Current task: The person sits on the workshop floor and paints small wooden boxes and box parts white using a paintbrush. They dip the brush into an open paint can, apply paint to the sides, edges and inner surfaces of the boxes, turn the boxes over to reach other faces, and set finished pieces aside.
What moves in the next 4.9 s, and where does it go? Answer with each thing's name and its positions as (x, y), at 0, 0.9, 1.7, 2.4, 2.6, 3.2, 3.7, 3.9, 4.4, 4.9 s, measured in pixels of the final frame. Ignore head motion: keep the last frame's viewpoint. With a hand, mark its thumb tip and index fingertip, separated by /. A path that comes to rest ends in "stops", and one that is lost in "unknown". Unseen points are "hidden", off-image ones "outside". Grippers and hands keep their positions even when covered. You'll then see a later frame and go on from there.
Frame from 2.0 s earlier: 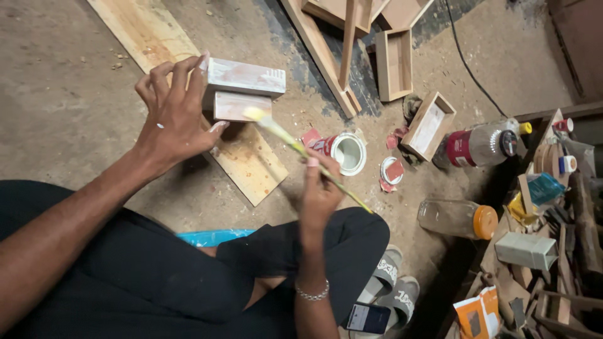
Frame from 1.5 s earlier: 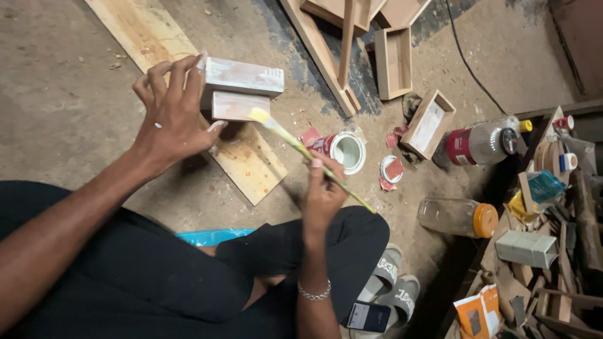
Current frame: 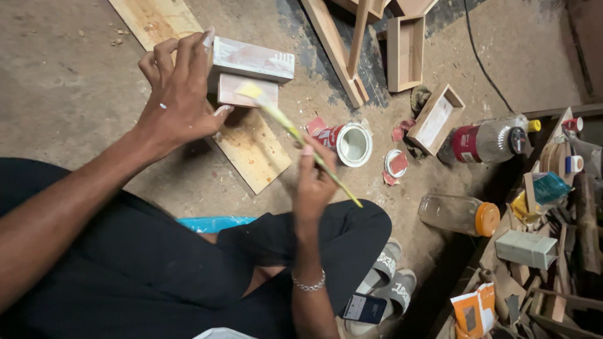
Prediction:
yellow-green paintbrush: (301, 142) (286, 141) (333, 164) (362, 167) (372, 171) (412, 195) (380, 174) (373, 168) (388, 175) (305, 165)
white-painted wooden box with ledge: (251, 69) (251, 68) (257, 72) (270, 78) (272, 76) (289, 80) (262, 87) (261, 86) (259, 90) (255, 86)
left hand: (228, 112)/(207, 36) (231, 111)/(211, 37) (228, 114)/(213, 42) (257, 114)/(286, 50) (275, 114)/(320, 56) (267, 120)/(241, 32) (247, 126)/(207, 57) (244, 125)/(207, 57) (240, 134)/(213, 64) (237, 130)/(203, 60)
right hand: (307, 148)/(309, 136) (292, 151)/(292, 138) (332, 166)/(334, 154) (362, 164)/(362, 156) (371, 169)/(372, 160) (412, 186)/(411, 181) (378, 168)/(379, 166) (371, 160)/(372, 158) (392, 169)/(389, 167) (309, 167)/(308, 161)

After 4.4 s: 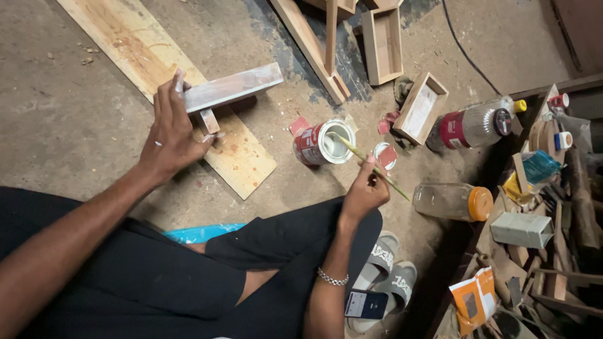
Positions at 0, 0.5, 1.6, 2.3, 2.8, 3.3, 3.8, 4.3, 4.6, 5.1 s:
yellow-green paintbrush: (369, 165) (280, 163) (248, 179) (252, 169) (266, 169) (247, 163) (254, 169) (314, 170) (378, 183) (357, 165)
white-painted wooden box with ledge: (228, 93) (223, 90) (220, 85) (225, 85) (229, 85) (233, 85) (232, 85) (239, 86) (244, 84) (242, 99)
left hand: (215, 138)/(177, 72) (212, 135)/(166, 69) (197, 138)/(173, 78) (203, 138)/(179, 74) (209, 135)/(185, 72) (201, 132)/(188, 64) (200, 130)/(187, 66) (212, 135)/(212, 61) (232, 138)/(191, 59) (223, 147)/(182, 78)
right hand: (372, 158)/(369, 157) (285, 164)/(284, 158) (245, 173)/(244, 168) (253, 168)/(250, 161) (265, 168)/(264, 160) (249, 168)/(250, 160) (253, 169)/(252, 161) (315, 166)/(315, 160) (379, 173)/(376, 170) (357, 158)/(358, 158)

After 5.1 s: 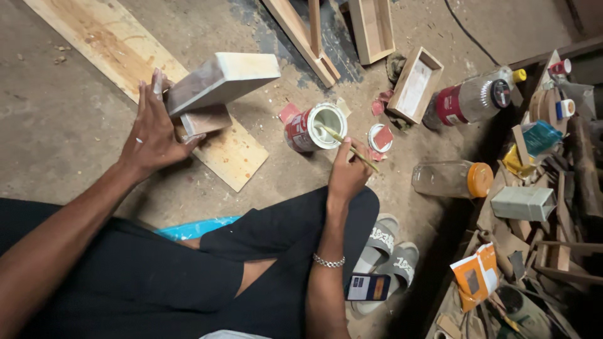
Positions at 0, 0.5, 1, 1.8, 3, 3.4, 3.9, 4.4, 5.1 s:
yellow-green paintbrush: (349, 148) (358, 152) (367, 163) (267, 146) (267, 147) (251, 148) (282, 146) (280, 146) (271, 137)
white-painted wooden box with ledge: (221, 87) (201, 97) (211, 111) (201, 93) stops
left hand: (207, 139)/(154, 69) (204, 142)/(151, 71) (199, 139)/(162, 83) (198, 138)/(156, 75) (204, 137)/(149, 62) (204, 138)/(147, 63) (201, 138)/(151, 64) (201, 135)/(155, 80) (202, 134)/(158, 74)
right hand: (348, 140)/(349, 140) (356, 147)/(358, 146) (366, 156)/(363, 150) (265, 147)/(266, 140) (264, 146)/(267, 138) (250, 148)/(252, 140) (275, 145)/(278, 137) (279, 145)/(281, 139) (267, 135)/(271, 128)

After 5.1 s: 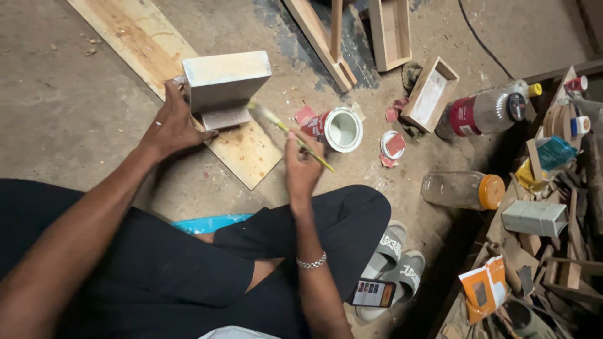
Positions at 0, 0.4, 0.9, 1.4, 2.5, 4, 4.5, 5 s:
yellow-green paintbrush: (292, 137) (278, 135) (286, 136) (302, 133) (283, 142) (287, 150) (266, 156) (231, 166)
white-painted wooden box with ledge: (225, 88) (225, 83) (222, 74) (223, 74) (218, 66) (195, 92) stops
left hand: (226, 130)/(188, 69) (227, 129)/(186, 64) (229, 126)/(187, 61) (228, 126)/(185, 61) (230, 123)/(183, 60) (124, 32)/(95, 24) (128, 38)/(119, 18) (109, 28)/(106, 15)
right hand: (289, 134)/(292, 128) (279, 140)/(283, 132) (287, 137)/(291, 130) (297, 132)/(301, 125) (285, 143)/(287, 136) (283, 149)/(281, 142) (266, 153)/(265, 147) (230, 172)/(230, 161)

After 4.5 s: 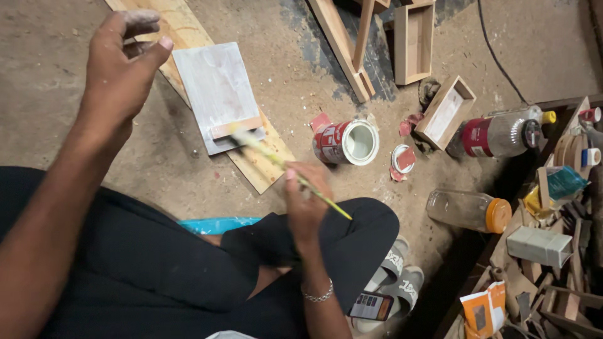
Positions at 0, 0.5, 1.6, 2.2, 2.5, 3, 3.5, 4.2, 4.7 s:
yellow-green paintbrush: (291, 173) (255, 180) (309, 168) (309, 170) (249, 184) (245, 188) (253, 184) (291, 174) (298, 168)
left hand: (167, 44)/(159, 22) (152, 35)/(148, 20) (162, 45)/(154, 27) (173, 49)/(161, 29) (169, 51)/(161, 34) (170, 57)/(162, 34) (183, 58)/(172, 40) stops
right hand: (291, 170)/(292, 164) (253, 186)/(255, 176) (299, 165)/(302, 157) (301, 169)/(303, 160) (247, 186)/(246, 178) (243, 191)/(243, 181) (254, 188)/(252, 177) (285, 171)/(284, 164) (292, 167)/(293, 158)

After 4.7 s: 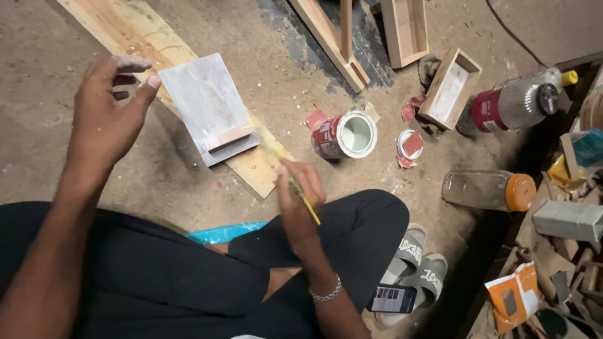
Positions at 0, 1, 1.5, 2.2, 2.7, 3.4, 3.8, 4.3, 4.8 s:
yellow-green paintbrush: (287, 171) (255, 120) (247, 105) (235, 103) (251, 108) (231, 102) (225, 101) (233, 109) (227, 116)
white-painted wooden box with ledge: (209, 109) (201, 110) (192, 110) stops
left hand: (154, 82)/(143, 66) (149, 76)/(134, 57) (151, 85)/(129, 67) (157, 95)/(136, 76) (162, 98)/(142, 76) (112, 45)/(154, 50) (156, 73)/(157, 73) (155, 69)/(168, 68) (109, 42)/(110, 65)
right hand: (281, 171)/(281, 162) (254, 120)/(250, 111) (239, 100)/(239, 102) (231, 101)/(236, 105) (244, 97)/(250, 106) (228, 104)/(225, 103) (230, 105)/(225, 107) (234, 105)/(226, 106) (227, 111)/(224, 114)

